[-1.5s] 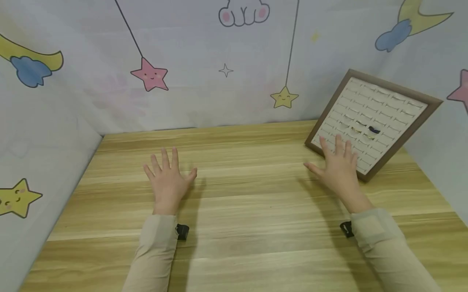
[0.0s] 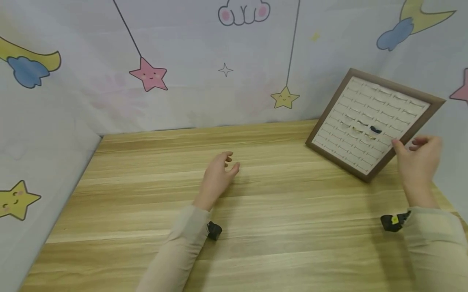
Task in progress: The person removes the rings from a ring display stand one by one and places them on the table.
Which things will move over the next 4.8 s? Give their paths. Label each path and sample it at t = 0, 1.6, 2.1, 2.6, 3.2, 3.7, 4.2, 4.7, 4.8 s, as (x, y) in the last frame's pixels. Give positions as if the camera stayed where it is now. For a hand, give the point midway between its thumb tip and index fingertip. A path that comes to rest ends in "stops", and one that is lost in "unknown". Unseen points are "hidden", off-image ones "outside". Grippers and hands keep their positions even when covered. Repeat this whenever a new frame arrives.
wood-framed ring display stand: (374, 123) hidden (329, 130) (306, 134) (298, 136) stops
thin silver ring: (350, 117) (350, 117) (350, 117) (350, 117) (283, 129) (280, 132) (245, 130) (203, 131) (197, 134)
left hand: (233, 158) (270, 145) (277, 138) (279, 134) (276, 136) (274, 139) (241, 132) (200, 133) (194, 135)

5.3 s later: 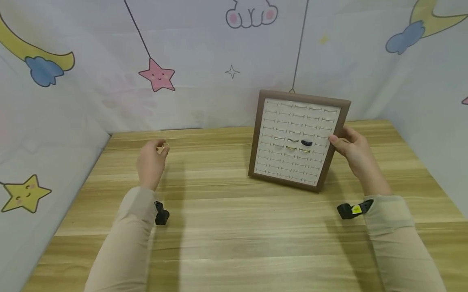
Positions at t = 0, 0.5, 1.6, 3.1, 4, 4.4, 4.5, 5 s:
thin silver ring: (167, 145) (163, 164) hidden (163, 166) stops
silver band ring: (278, 146) (278, 146) (278, 146) (279, 146) (280, 147) (262, 142) (253, 140) (207, 141)
left hand: (166, 146) (161, 162) (177, 148) (275, 148) (275, 151) (258, 144) (250, 141) (206, 141)

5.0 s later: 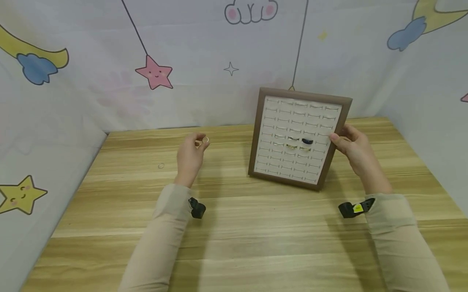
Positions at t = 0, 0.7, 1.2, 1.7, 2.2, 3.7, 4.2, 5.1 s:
silver band ring: (206, 140) (178, 158) (175, 164) (174, 165) hidden (174, 165) stops
left hand: (205, 140) (176, 157) (173, 162) (173, 163) (179, 151) (286, 148) (289, 150) (281, 152)

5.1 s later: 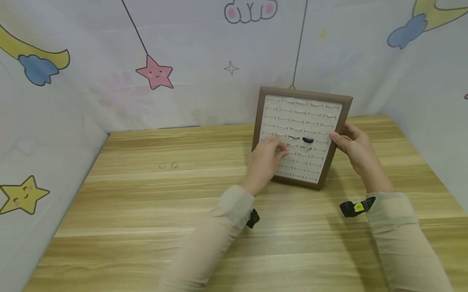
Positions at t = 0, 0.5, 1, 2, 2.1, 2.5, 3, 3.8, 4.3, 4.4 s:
gold ring: (287, 149) (235, 146) (201, 154) (187, 164) stops
left hand: (282, 151) (232, 145) (199, 152) (185, 161) (185, 161) (187, 156) (217, 132) (279, 137) (290, 139) (291, 140)

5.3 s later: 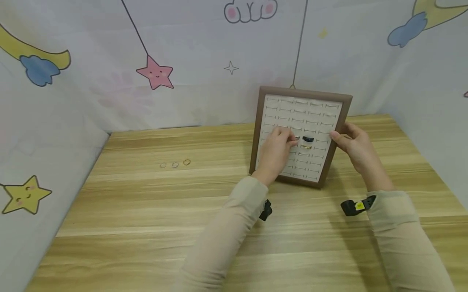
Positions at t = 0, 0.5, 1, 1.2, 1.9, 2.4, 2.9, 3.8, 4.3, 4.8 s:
thin dark ring: (296, 139) (288, 136) (259, 133) (245, 133) (209, 151) (202, 161) stops
left hand: (291, 142) (282, 138) (255, 132) (241, 133) (207, 150) (200, 159) (200, 161) (215, 138) (259, 133) (296, 141)

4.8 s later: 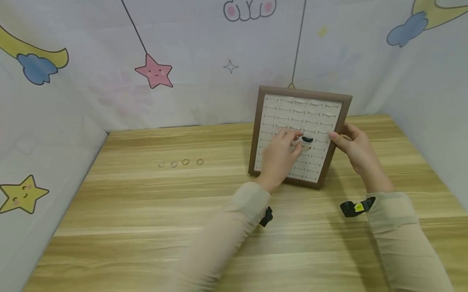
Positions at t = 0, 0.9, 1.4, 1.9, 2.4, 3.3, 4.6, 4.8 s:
wide black ring: (307, 140) (308, 140) (310, 142) (305, 136) (268, 125) (214, 151) (209, 161) hidden
left hand: (296, 139) (304, 142) (303, 145) (298, 141) (264, 128) (212, 150) (207, 158) (209, 153)

